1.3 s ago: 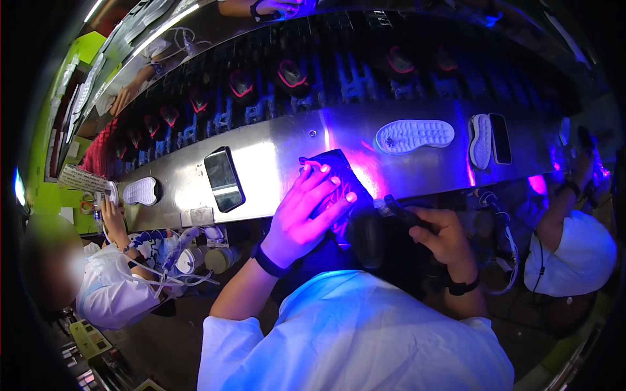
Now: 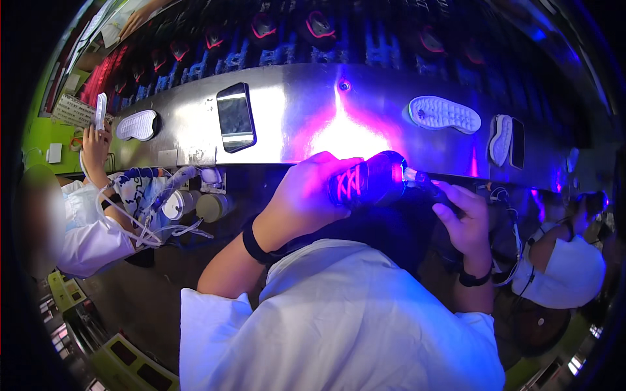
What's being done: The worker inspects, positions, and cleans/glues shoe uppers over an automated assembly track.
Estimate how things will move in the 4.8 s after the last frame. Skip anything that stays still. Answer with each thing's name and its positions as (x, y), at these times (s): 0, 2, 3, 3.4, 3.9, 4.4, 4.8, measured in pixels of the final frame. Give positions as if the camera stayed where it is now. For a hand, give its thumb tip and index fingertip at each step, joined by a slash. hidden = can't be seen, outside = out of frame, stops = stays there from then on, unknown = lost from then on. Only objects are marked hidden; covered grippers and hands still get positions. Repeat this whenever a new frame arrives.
black-handled brush: (428, 188) (438, 208) (420, 178) (431, 191) (423, 168) (426, 150) (449, 136)
black shoe upper with red laces: (364, 182) (377, 154) (359, 180) (371, 182) (373, 145) (372, 156) (350, 125)
left hand: (345, 209)/(358, 161) (391, 164)/(379, 138) (328, 174)/(366, 189) (343, 176)/(388, 198) (386, 171)/(381, 117) (380, 198)/(373, 124) (350, 121)/(344, 99)
right hand: (432, 209)/(433, 183) (436, 226)/(436, 202) (431, 199)/(429, 169) (420, 206)/(423, 181) (425, 179)/(428, 158) (430, 176)/(434, 146) (446, 160)/(449, 142)

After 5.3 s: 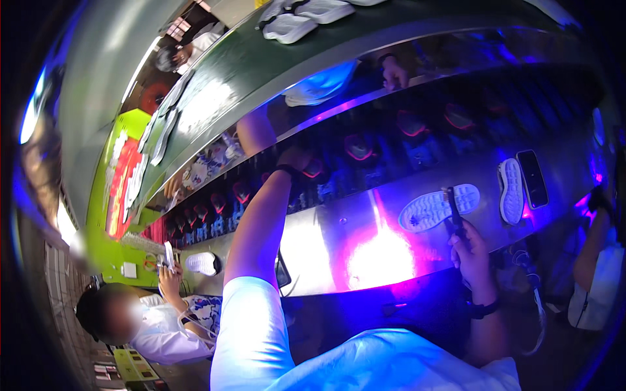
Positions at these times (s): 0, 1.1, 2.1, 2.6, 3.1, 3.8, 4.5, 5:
black-handled brush: (455, 212) (445, 241) (432, 306) (441, 283) (438, 289) (432, 293) (433, 261) (431, 262)
black shoe upper with red laces: (310, 163) (341, 159) stops
black shoe upper with red laces: (359, 147) (365, 256) (355, 311) (380, 292) (377, 292) (368, 299) (374, 281) (372, 290)
left hand: (311, 153)/(305, 154) (382, 274)/(362, 242) (360, 306)/(368, 306) (377, 292)/(383, 280) (369, 292)/(374, 275) (358, 295)/(357, 274) (387, 312)/(385, 269) (383, 324)/(387, 280)
right hand: (455, 237)/(456, 218) (448, 258)/(449, 240) (436, 317)/(433, 301) (444, 300)/(442, 285) (439, 305)/(435, 289) (434, 313)/(435, 295) (435, 279)/(433, 263) (435, 279)/(432, 259)

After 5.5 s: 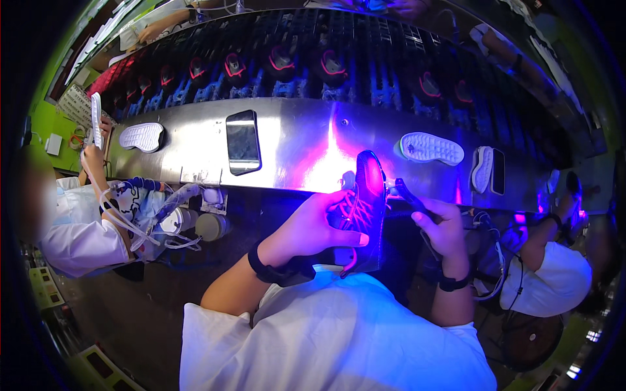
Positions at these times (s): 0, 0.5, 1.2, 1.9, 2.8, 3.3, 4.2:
black-handled brush: (410, 197) (409, 193) (426, 216) (420, 212) (419, 181) (417, 190) (424, 175)
black shoe upper with red laces: (363, 210) (373, 210) (373, 180) (354, 191) (366, 194) (361, 201) (334, 152)
left hand: (365, 244)/(367, 207) (381, 224)/(380, 208) (391, 195)/(370, 161) (352, 181)/(354, 178) (340, 172)/(362, 192) (340, 191)/(376, 208) (344, 166)/(328, 112)
right hand: (412, 217)/(412, 199) (411, 213)/(410, 197) (432, 229)/(429, 215) (427, 232)/(426, 213) (432, 196)/(432, 173) (418, 203)/(419, 180) (427, 195)/(431, 180)

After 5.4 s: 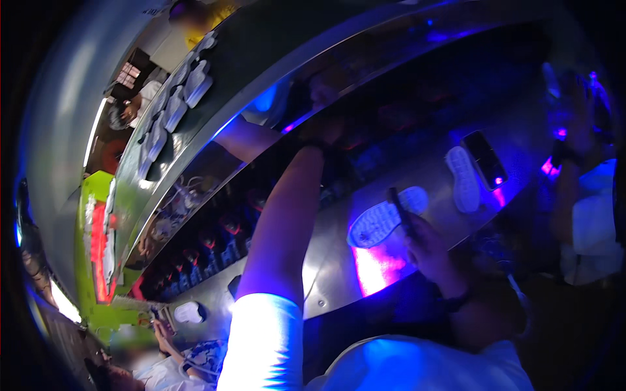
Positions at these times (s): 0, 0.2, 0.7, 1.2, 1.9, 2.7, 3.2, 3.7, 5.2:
black-handled brush: (402, 213) (401, 211) (390, 251) (366, 294) (383, 301) (403, 308) (401, 309) (393, 281) (397, 307)
black shoe upper with red laces: (339, 143) (343, 138) (315, 308) (330, 345) (330, 322) (337, 315) (334, 320) (348, 311) (346, 324)
left hand: (325, 131)/(318, 126) (342, 121)/(337, 121) (335, 307)/(302, 281) (322, 348)/(319, 352) (325, 331)/(329, 330) (326, 317)/(323, 303) (320, 327)/(311, 307) (345, 342)/(337, 310) (344, 340)/(347, 318)
right hand: (406, 241)/(406, 215) (407, 239)/(407, 213) (401, 268)/(397, 251) (379, 310)/(377, 292) (391, 314)/(389, 300) (407, 323)/(403, 310) (405, 322)/(403, 306) (400, 300)/(397, 283) (402, 317)/(397, 303)

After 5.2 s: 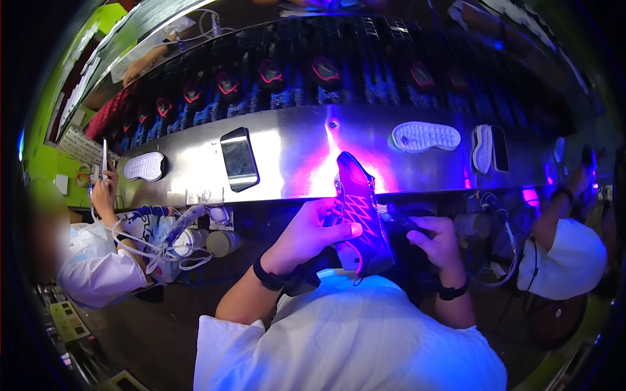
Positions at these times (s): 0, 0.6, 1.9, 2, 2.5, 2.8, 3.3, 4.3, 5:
black-handled brush: (404, 220) (413, 202) (413, 188) (413, 187) (414, 184) (413, 180) (420, 180) (430, 203) (439, 149)
black shoe upper with red laces: (360, 215) (372, 184) (349, 200) (351, 200) (361, 187) (361, 190) (357, 157) (377, 155) (328, 73)
left hand: (359, 230)/(362, 209) (375, 204)/(369, 183) (325, 194)/(360, 199) (330, 193)/(366, 204) (344, 187)/(380, 197) (344, 176)/(376, 185) (353, 196)/(348, 142) (357, 172)/(380, 160) (338, 61)/(327, 68)
right hand: (407, 232)/(405, 216) (420, 218)/(417, 205) (427, 205)/(424, 182) (421, 202)/(417, 179) (412, 200)/(415, 179) (416, 196)/(415, 177) (423, 200)/(424, 181) (438, 217)/(436, 195) (438, 166)/(437, 155)

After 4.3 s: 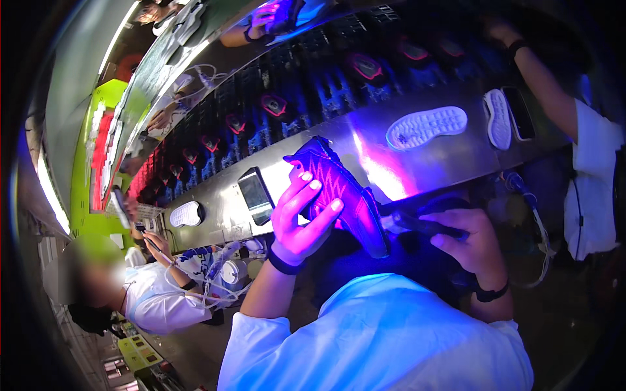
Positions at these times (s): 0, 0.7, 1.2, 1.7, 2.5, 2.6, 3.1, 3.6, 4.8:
black-handled brush: (421, 226) (449, 136) (448, 138) (445, 139) (455, 136) (448, 145) (424, 174) (429, 212) (442, 209)
black shoe upper with red laces: (340, 194) (304, 92) hidden hidden (346, 72) stops
black shoe upper with red laces: (366, 66) (366, 66) (366, 66) (368, 59) (399, 112) (387, 143) (359, 247) (356, 229) (373, 212)
left hand: (334, 208)/(342, 201) (311, 75)/(306, 84) (339, 62)/(333, 63) (358, 60)/(352, 66) (379, 137)/(364, 114) (381, 171)/(361, 138) (367, 234)/(375, 229) (367, 230)/(377, 225) (364, 211)/(378, 187)
right hand: (432, 240)/(426, 216) (451, 157)/(449, 143) (449, 161)/(447, 146) (447, 163)/(446, 145) (457, 158)/(453, 145) (453, 165)/(450, 150) (432, 195)/(431, 173) (434, 221)/(431, 204) (444, 223)/(439, 210)

